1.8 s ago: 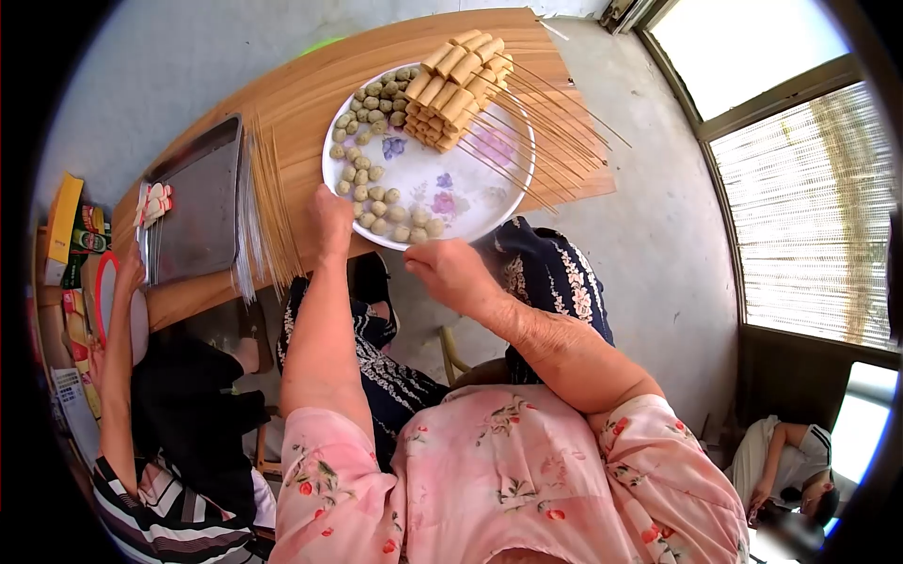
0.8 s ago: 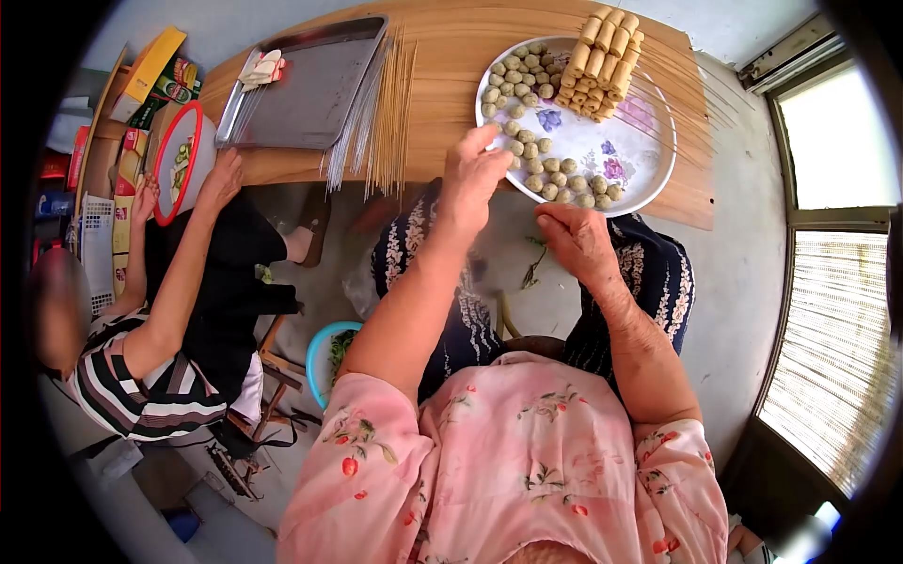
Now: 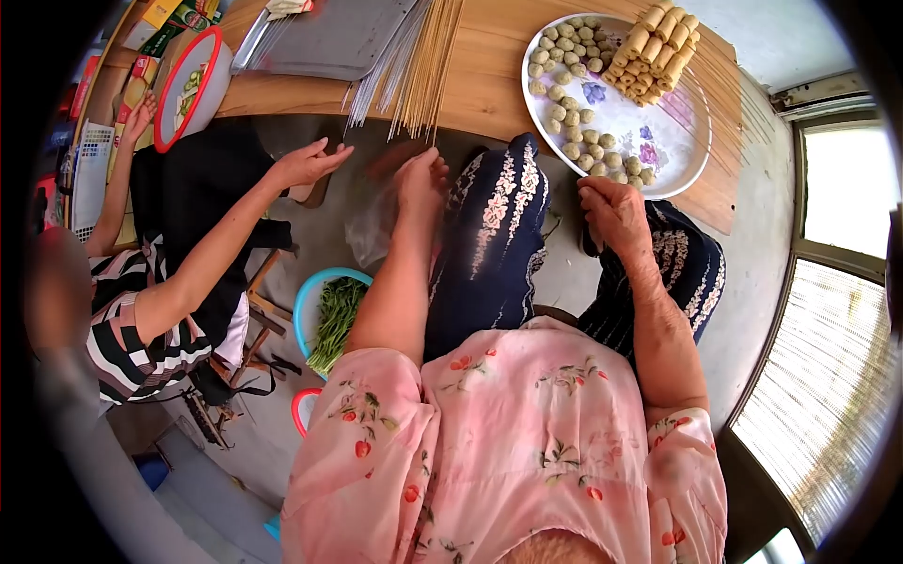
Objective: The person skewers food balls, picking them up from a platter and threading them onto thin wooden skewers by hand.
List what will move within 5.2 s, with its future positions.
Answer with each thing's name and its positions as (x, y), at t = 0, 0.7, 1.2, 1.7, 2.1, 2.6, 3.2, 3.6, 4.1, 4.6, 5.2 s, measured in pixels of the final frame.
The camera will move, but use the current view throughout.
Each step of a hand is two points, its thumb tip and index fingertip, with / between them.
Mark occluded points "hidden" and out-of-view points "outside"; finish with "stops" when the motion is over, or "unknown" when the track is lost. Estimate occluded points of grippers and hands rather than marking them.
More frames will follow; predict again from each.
wooden skewer: hidden (645, 177) (684, 233) (668, 226) (658, 228) (621, 219) (601, 210) (607, 209) (646, 201) (648, 185) (488, 66)
pale green food ball: hidden hidden hidden hidden hidden (616, 136) (564, 114) (590, 140) (620, 181) (640, 218) (480, 185)
left hand: (432, 146)/(434, 152) (564, 230)/(563, 236) (632, 192)/(624, 182) (641, 172)/(646, 170) (635, 163)/(645, 149) (612, 122)/(616, 118) (556, 100)/(563, 109) (585, 128)/(586, 129) (622, 176)/(621, 174) (646, 226)/(640, 214) (488, 111)/(478, 106)
right hand: (586, 193)/(583, 185) (686, 188)/(658, 172) (720, 221)/(707, 208) (692, 218)/(675, 209) (679, 219)/(662, 215) (634, 210)/(620, 206) (608, 218)/(604, 206) (613, 204)/(605, 195) (654, 201)/(641, 194) (695, 203)/(682, 186) (641, 200)/(632, 193)

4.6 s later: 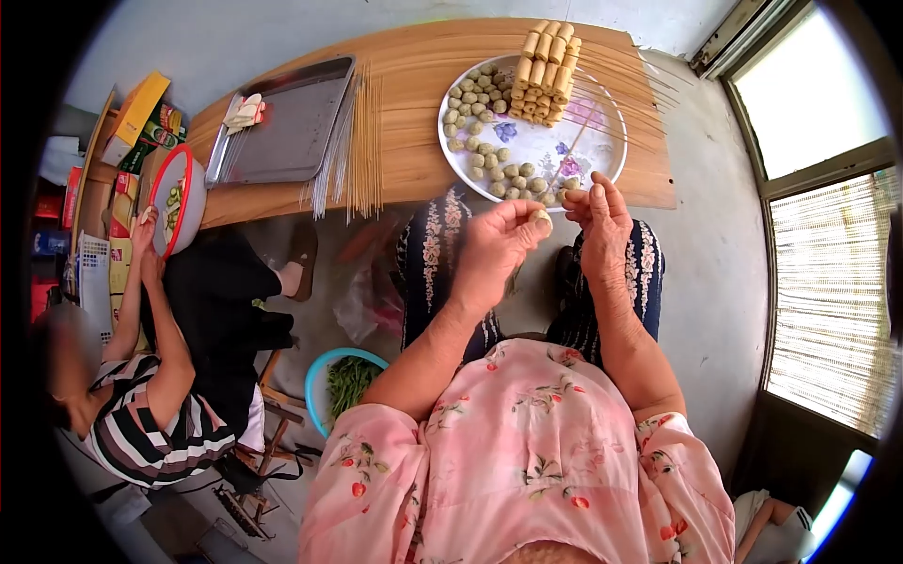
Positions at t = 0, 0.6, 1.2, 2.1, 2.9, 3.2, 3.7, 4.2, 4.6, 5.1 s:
wooden skewer: (556, 190) (411, 139) stops
thin metal skewer: hidden hidden hidden (332, 229) (633, 180) (603, 241) (546, 263) (545, 262) (547, 260) (548, 253)
pale green food ball: (542, 217) (420, 239) (349, 254) (341, 266) (515, 247) (502, 205) (493, 190) (492, 188) (499, 190) (526, 208)
left hand: (546, 221)/(544, 215) (419, 177)/(411, 175) (337, 231)/(340, 236) (335, 243)/(336, 243) (528, 226)/(531, 232) (495, 185)/(508, 189) (479, 178)/(494, 178) (480, 177)/(492, 173) (492, 180)/(495, 172) (519, 193)/(523, 192)
right hand: (600, 187)/(588, 178) (561, 206)/(553, 203) (549, 210)/(544, 209) (547, 212)/(539, 209) (636, 175)/(622, 173) (605, 195)/(593, 190) (554, 265)/(540, 257) (551, 269)/(538, 262) (549, 265)/(537, 261) (548, 250)/(537, 246)

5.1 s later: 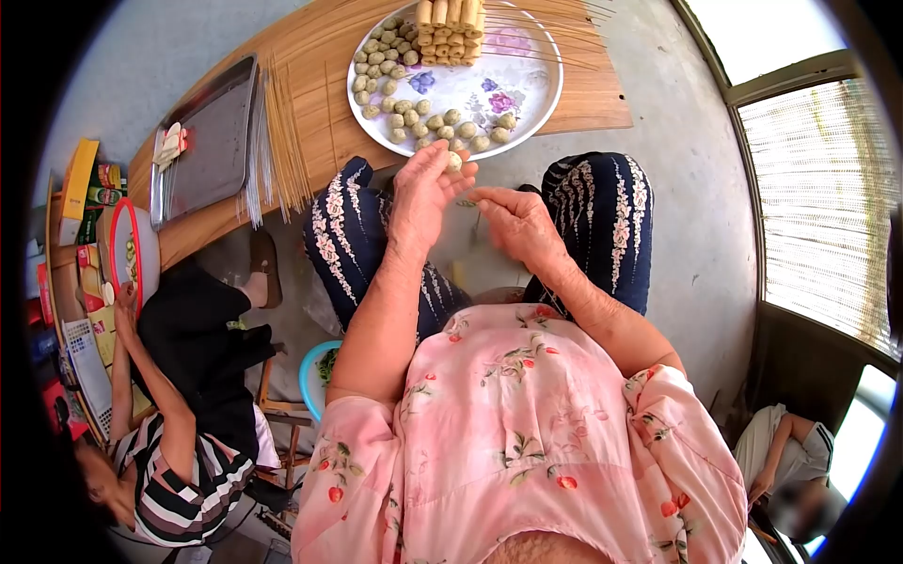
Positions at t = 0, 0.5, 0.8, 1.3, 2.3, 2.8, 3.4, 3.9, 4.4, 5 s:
thin metal skewer: (487, 207) (515, 197) (516, 198) (516, 200) (504, 211) (503, 204) (519, 194) (522, 194) (518, 197) (513, 209)
pale green food ball: (451, 162) (483, 148) (484, 150) (485, 153) (467, 169) (474, 163) (497, 158) (501, 160) (496, 164) (486, 174)
pale green food ball: hidden hidden (450, 144) (451, 148) (435, 136) (460, 147) (486, 140) (490, 142) (482, 148) (472, 158)
left hand: (438, 147)/(447, 144) (448, 150)/(436, 144) (450, 149)/(444, 139) (454, 155)/(447, 136) (430, 133)/(431, 128) (455, 143)/(460, 141) (452, 142)/(445, 124) (447, 146)/(454, 128) (439, 126)/(444, 119) (429, 126)/(439, 119)
right hand: (485, 204)/(473, 201) (510, 195)/(498, 191) (513, 197)/(501, 192) (512, 197)/(501, 194) (502, 214)/(492, 206) (501, 203)/(492, 198) (514, 190)/(503, 185) (516, 189)/(504, 184) (514, 196)/(504, 191) (510, 207)/(500, 201)

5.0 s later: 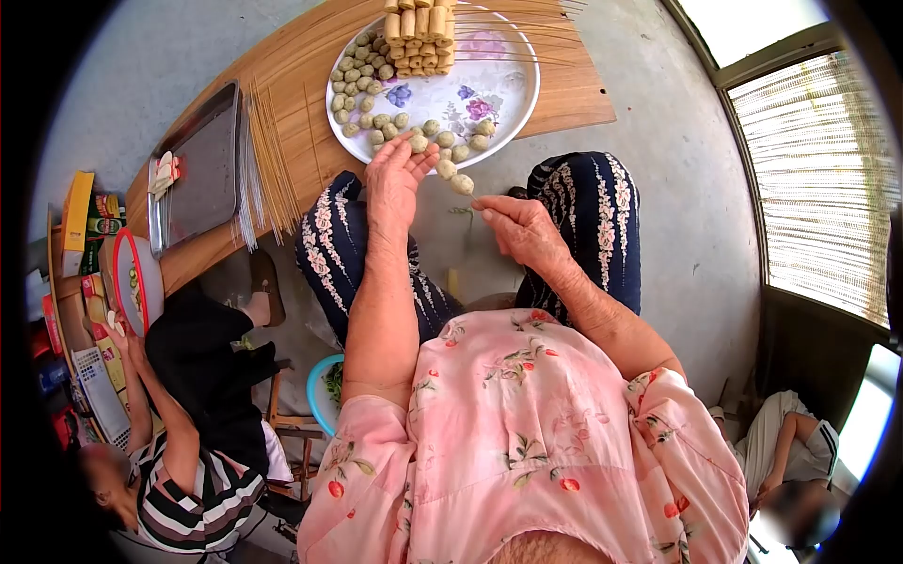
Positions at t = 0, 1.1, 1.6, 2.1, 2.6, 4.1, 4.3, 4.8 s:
thin metal skewer: (491, 217) (489, 214) (483, 210) (484, 209) (498, 195) (486, 218) (484, 214) (473, 213)
pale green food ball: (461, 185) (464, 181) (457, 178) (462, 179) (483, 167) (470, 197) (468, 192) (455, 189)
pale green food ball: (446, 169) (450, 165) (443, 162) (449, 165) (472, 151) (452, 182) (453, 177) (439, 173)
pale green food ball: (418, 142) (436, 148) (432, 147) (436, 149) (462, 135) (441, 166) (442, 163) (427, 158)
left hand: (403, 141)/(414, 133) (425, 146)/(428, 132) (425, 145)/(429, 134) (437, 151)/(442, 141) (425, 156)/(419, 145) (407, 142)/(415, 142) (419, 147)/(426, 148) (402, 140)/(416, 141)
right hand: (487, 215)/(478, 210) (488, 211)/(476, 208) (477, 209)/(472, 200) (477, 202)/(474, 194) (487, 189)/(487, 191) (484, 216)/(480, 217) (481, 212)/(480, 211) (482, 223)/(474, 218)

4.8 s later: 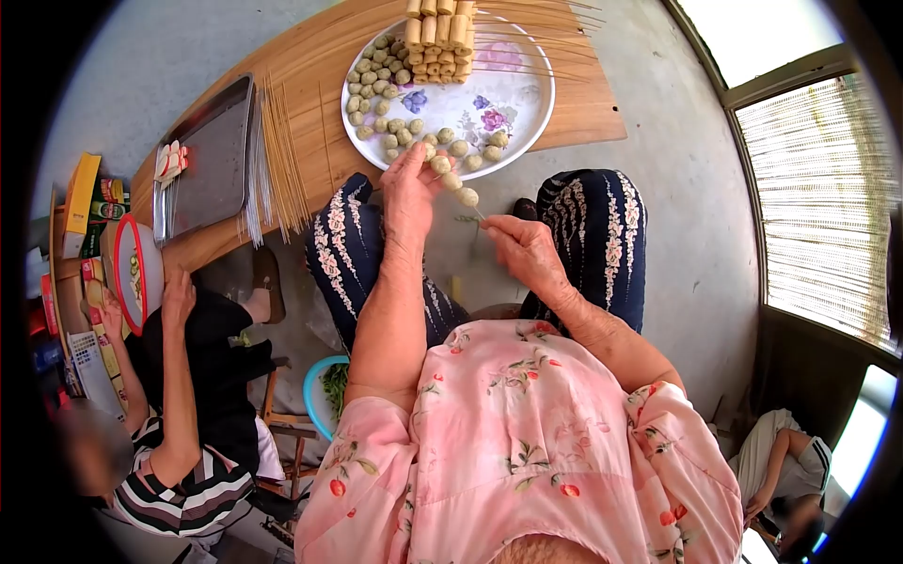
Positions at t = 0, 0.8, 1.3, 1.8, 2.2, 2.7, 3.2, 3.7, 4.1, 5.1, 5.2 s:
thin metal skewer: (484, 221) (487, 196) (494, 103) (490, 90) stops
thin metal skewer: hidden hidden hidden hidden hidden hidden hidden (281, 214) (386, 105) (573, 53) (572, 52)
pale green food ball: (467, 197) (469, 176) (471, 100) (470, 88) stops
pale green food ball: (451, 180) (453, 163) (452, 99) (452, 89) stops
pale green food ball: (440, 165) (439, 148) (437, 95) (438, 88) stops
pale green food ball: (426, 151) (423, 138) (421, 95) (423, 90) stops
left hand: (417, 145)/(430, 147) (401, 136)/(411, 138) (333, 83)/(343, 84) (332, 76)/(344, 74) (287, 101)/(297, 98) (287, 205)/(285, 206) (301, 226)/(309, 233) (295, 231)/(297, 236) (325, 184)/(322, 186) (503, 147)/(497, 132) (502, 140)/(496, 123)
right hand: (492, 232)/(484, 226) (489, 201)/(486, 195) (500, 105)/(491, 108) (499, 90)/(496, 94) (497, 84)/(490, 79) (464, 104)/(462, 99) (465, 106)/(461, 101) (461, 107)/(458, 103) (460, 77)/(448, 79) (568, 54)/(552, 58) (565, 54)/(550, 58)

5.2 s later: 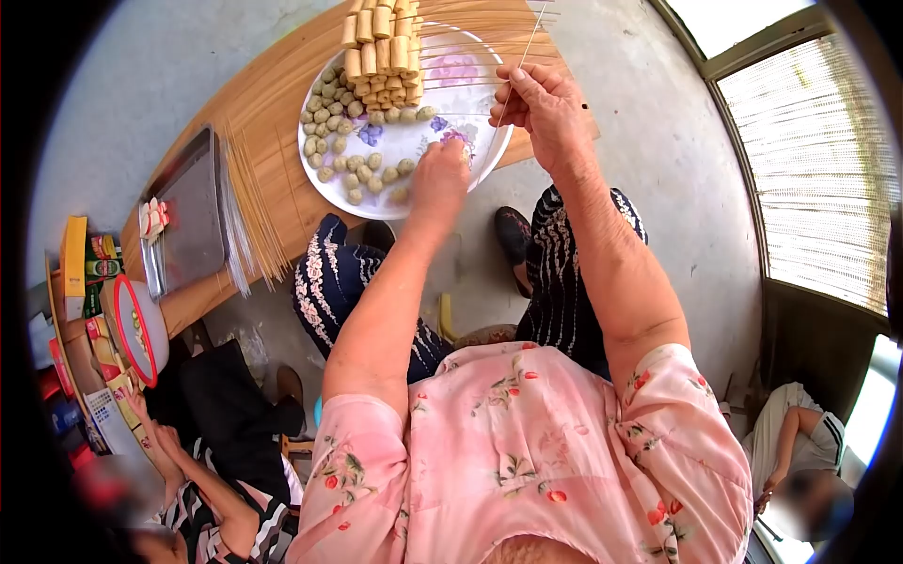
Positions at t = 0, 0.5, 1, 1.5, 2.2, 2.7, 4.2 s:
thin metal skewer: (522, 63) (434, 141) (388, 174) (386, 166) (389, 165) (395, 164) (395, 153)
pale green food ball: hidden (352, 116) (314, 115) (315, 110) (319, 109) (341, 108) (360, 117)
pale green food ball: hidden (350, 142) (315, 151) (318, 146) (321, 144) (335, 142) (318, 124)
left hand: (465, 164)/(456, 146) (341, 117)/(353, 113) (298, 116)/(313, 112) (298, 113)/(315, 110) (303, 111)/(319, 103) (327, 109)/(340, 99) (301, 108)/(319, 99)
right hand: (514, 69)/(498, 74) (420, 130)/(407, 129) (375, 166)/(366, 156) (372, 160)/(364, 153) (376, 160)/(367, 153) (376, 147)/(367, 140) (380, 138)/(369, 142)

